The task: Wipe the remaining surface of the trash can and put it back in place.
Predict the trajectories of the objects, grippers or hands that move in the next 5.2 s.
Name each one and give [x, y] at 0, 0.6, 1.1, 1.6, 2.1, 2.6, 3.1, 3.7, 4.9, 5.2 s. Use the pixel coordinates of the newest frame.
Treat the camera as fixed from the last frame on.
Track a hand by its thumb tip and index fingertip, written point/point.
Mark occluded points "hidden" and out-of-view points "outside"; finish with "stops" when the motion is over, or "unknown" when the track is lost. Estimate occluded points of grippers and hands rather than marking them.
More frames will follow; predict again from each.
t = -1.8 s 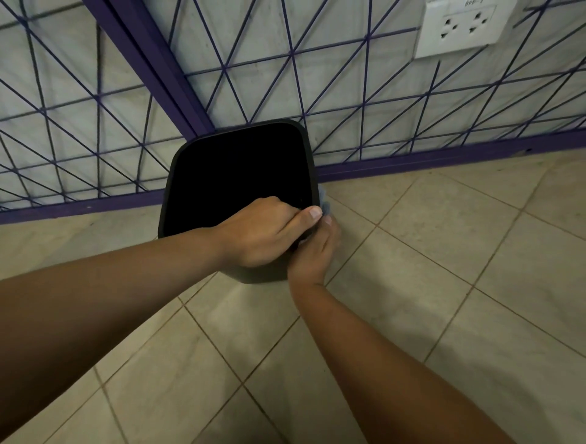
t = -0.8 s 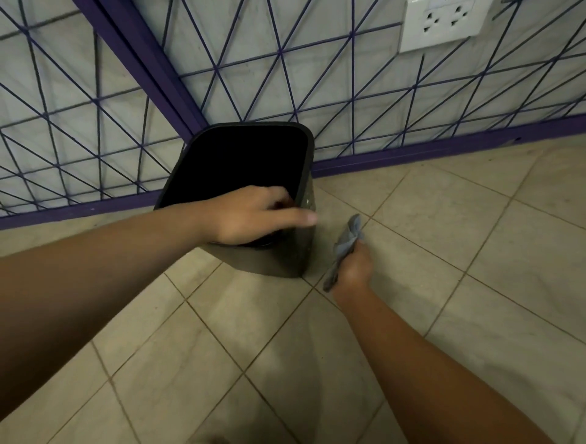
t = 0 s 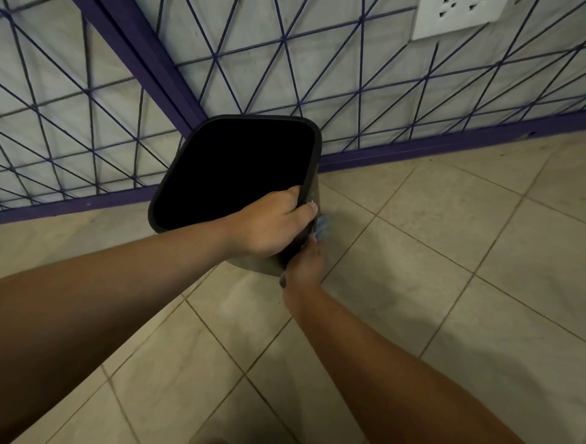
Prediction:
black plastic trash can: [242, 189] [242, 186] [243, 183] [243, 182] [243, 183] [243, 182] [243, 183] [243, 183] [256, 189] [254, 189]
gray-blue cleaning cloth: [320, 231] [319, 230] [319, 225] [317, 225] [320, 225] [318, 222] [319, 229] [319, 227] [346, 253] [341, 239]
left hand: [316, 201]/[315, 211] [317, 198]/[316, 204] [316, 192]/[317, 207] [316, 188]/[320, 208] [316, 188]/[315, 213] [317, 188]/[319, 211] [317, 185]/[316, 214] [318, 184]/[309, 217] [320, 210]/[323, 227] [322, 201]/[314, 225]
right hand: [311, 237]/[301, 231] [315, 238]/[304, 235] [312, 232]/[307, 223] [309, 234]/[303, 223] [316, 233]/[308, 224] [311, 235]/[302, 225] [316, 238]/[304, 233] [312, 238]/[302, 230] [356, 260]/[347, 254] [352, 248]/[348, 242]

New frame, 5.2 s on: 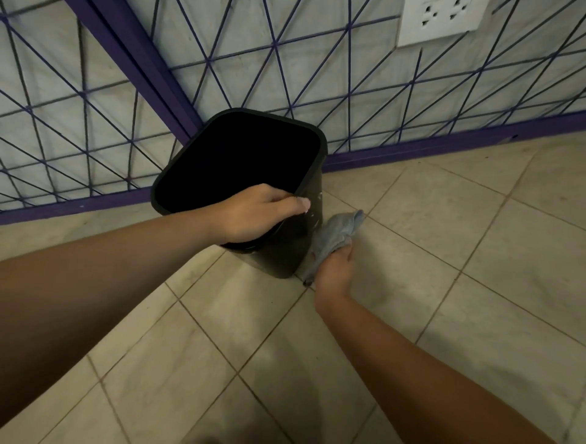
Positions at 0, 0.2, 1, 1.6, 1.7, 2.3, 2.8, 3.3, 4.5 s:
black plastic trash can: [245, 188] [237, 186] [226, 184] [221, 185] [219, 188] [238, 179] stops
gray-blue cleaning cloth: [332, 238] [318, 232] [286, 214] [328, 207] [342, 207] [308, 212] [301, 201] [319, 172] [321, 185]
left hand: [311, 199]/[304, 223] [317, 170]/[303, 202] [303, 157]/[304, 182] [298, 163]/[289, 197] [291, 167]/[284, 196] [286, 201]/[275, 229] [290, 200]/[275, 229] [294, 195]/[289, 224] [294, 198]/[278, 226]
right hand: [342, 246]/[339, 241] [334, 230]/[319, 225] [293, 215]/[296, 203] [340, 207]/[344, 190] [355, 208]/[359, 192] [320, 211]/[323, 197] [287, 214]/[308, 189] [308, 186]/[318, 169] [317, 188]/[321, 182]

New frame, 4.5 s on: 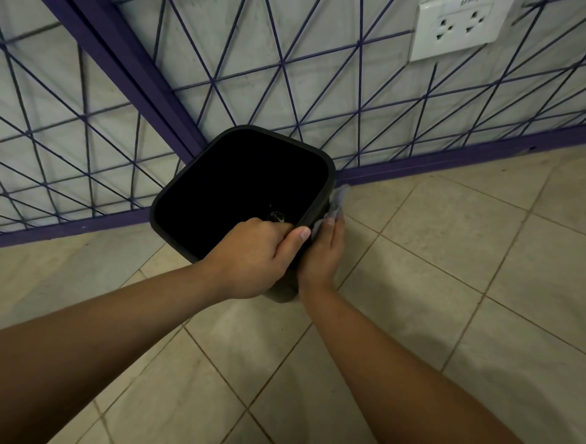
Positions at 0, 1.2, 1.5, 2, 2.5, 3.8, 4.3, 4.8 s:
black plastic trash can: [245, 208] [245, 205] [245, 205] [243, 203] [244, 202] [249, 200] [252, 200] [275, 206]
gray-blue cleaning cloth: [332, 207] [333, 220] [334, 215] [330, 209] [333, 186] [324, 218] [340, 226] [343, 284]
left hand: [308, 226]/[290, 258] [305, 238]/[288, 258] [307, 236]/[290, 257] [311, 228]/[294, 253] [312, 226]/[302, 251] [313, 225]/[290, 251] [312, 234]/[290, 253] [312, 254]/[293, 269]
right hand: [330, 211]/[332, 202] [331, 229]/[317, 222] [332, 227]/[318, 222] [318, 218]/[311, 215] [320, 204]/[323, 181] [307, 235]/[316, 217] [337, 234]/[320, 240] [355, 281]/[347, 283]

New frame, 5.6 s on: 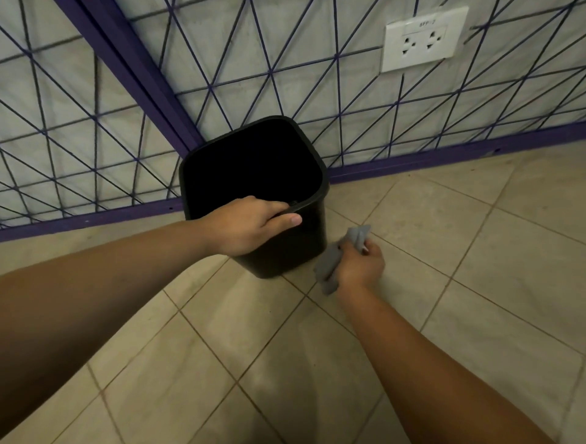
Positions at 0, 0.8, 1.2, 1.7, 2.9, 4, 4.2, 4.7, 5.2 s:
black plastic trash can: [256, 194] [259, 189] [260, 188] [263, 191] [249, 192] [286, 182] [298, 174] [292, 174] [292, 174]
gray-blue cleaning cloth: [337, 258] [335, 184] [328, 221] [342, 228] [321, 213] [368, 188] [374, 185] [413, 160] [448, 189]
left hand: [301, 214]/[290, 229] [322, 197]/[305, 221] [320, 199]/[300, 221] [323, 203]/[299, 225] [303, 220]/[286, 227] [220, 180]/[222, 184] [232, 163]/[233, 169] [362, 72]/[344, 38] [435, 157]/[434, 166]
right hand: [346, 237]/[346, 240] [326, 197]/[337, 178] [340, 212]/[322, 199] [342, 221]/[321, 217] [320, 219]/[302, 224] [343, 159]/[347, 166] [352, 156]/[359, 155] [396, 142]/[387, 150] [445, 167]/[446, 156]

